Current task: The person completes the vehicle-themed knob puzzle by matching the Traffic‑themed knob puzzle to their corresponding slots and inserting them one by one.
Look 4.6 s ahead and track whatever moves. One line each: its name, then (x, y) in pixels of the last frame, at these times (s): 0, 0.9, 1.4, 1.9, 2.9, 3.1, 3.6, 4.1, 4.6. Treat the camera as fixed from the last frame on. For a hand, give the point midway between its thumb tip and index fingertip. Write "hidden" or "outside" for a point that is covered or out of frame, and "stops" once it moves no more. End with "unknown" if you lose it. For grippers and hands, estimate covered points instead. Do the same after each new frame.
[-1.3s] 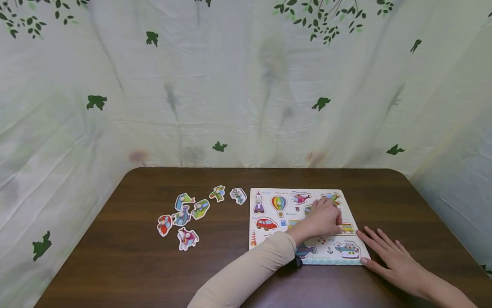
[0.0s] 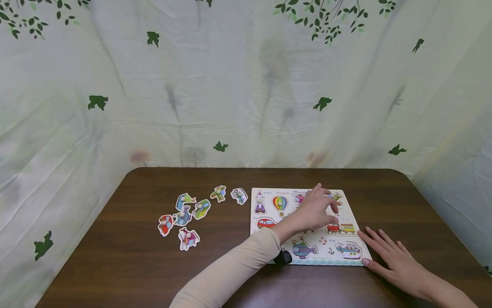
left hand: (330, 216) (302, 201) (280, 197) (255, 191) (231, 193) stops

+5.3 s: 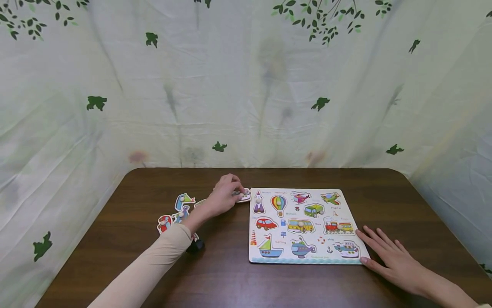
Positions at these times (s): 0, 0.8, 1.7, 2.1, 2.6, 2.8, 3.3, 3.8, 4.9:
white ship puzzle piece: (243, 195) (272, 205) (305, 223) (317, 228) (336, 237) (340, 242) (349, 249) stops
left hand: (236, 195) (266, 208) (297, 224) (308, 227) (328, 236) (332, 239) (340, 247) (343, 249) (343, 251)

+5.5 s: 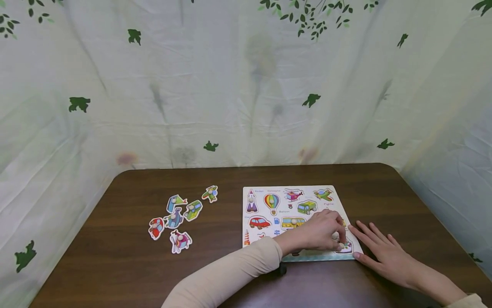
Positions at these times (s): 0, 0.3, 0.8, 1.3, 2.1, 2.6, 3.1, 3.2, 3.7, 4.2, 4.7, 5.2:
left hand: (335, 247) (335, 246) (332, 241) (323, 235) (293, 221) (267, 213) (242, 207) (236, 204) (210, 195) (202, 190) (204, 192) (205, 193)

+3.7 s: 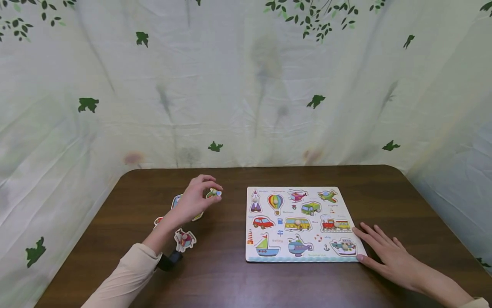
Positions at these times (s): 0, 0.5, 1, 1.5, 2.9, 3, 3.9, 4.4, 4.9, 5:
green and yellow airplane puzzle piece: (214, 193) (214, 193) (215, 194) (217, 195) (248, 196) (249, 195) (270, 193) (284, 191) (296, 193) (298, 193)
left hand: (215, 195) (206, 190) (208, 192) (209, 193) (238, 194) (240, 193) (262, 191) (276, 189) (288, 191) (290, 192)

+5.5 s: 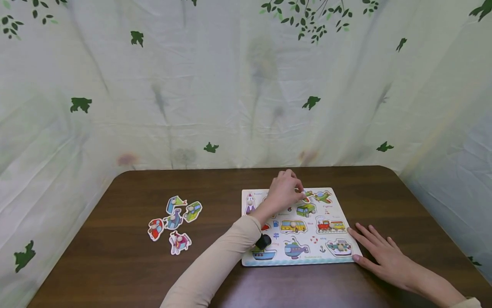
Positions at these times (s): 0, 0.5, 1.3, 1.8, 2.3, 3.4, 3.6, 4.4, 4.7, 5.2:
green and yellow airplane puzzle piece: (305, 195) (316, 197) (324, 196) stops
left hand: (297, 195) (308, 197) (316, 195) (319, 196) (317, 197) (321, 182) (319, 179) (302, 182) (295, 184) (279, 187)

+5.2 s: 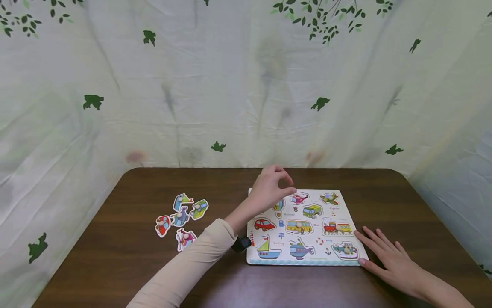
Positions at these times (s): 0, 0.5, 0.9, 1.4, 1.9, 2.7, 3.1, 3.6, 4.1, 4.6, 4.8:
green van puzzle piece: (198, 210) (198, 210) (198, 210) (198, 210) (198, 210) (198, 210) (199, 209) (200, 209) (200, 208) (207, 207) (211, 206)
left hand: (286, 188) (273, 193) (258, 197) (239, 198) (215, 205) (191, 204) (192, 205) (192, 207) (192, 206) (198, 207) (201, 206)

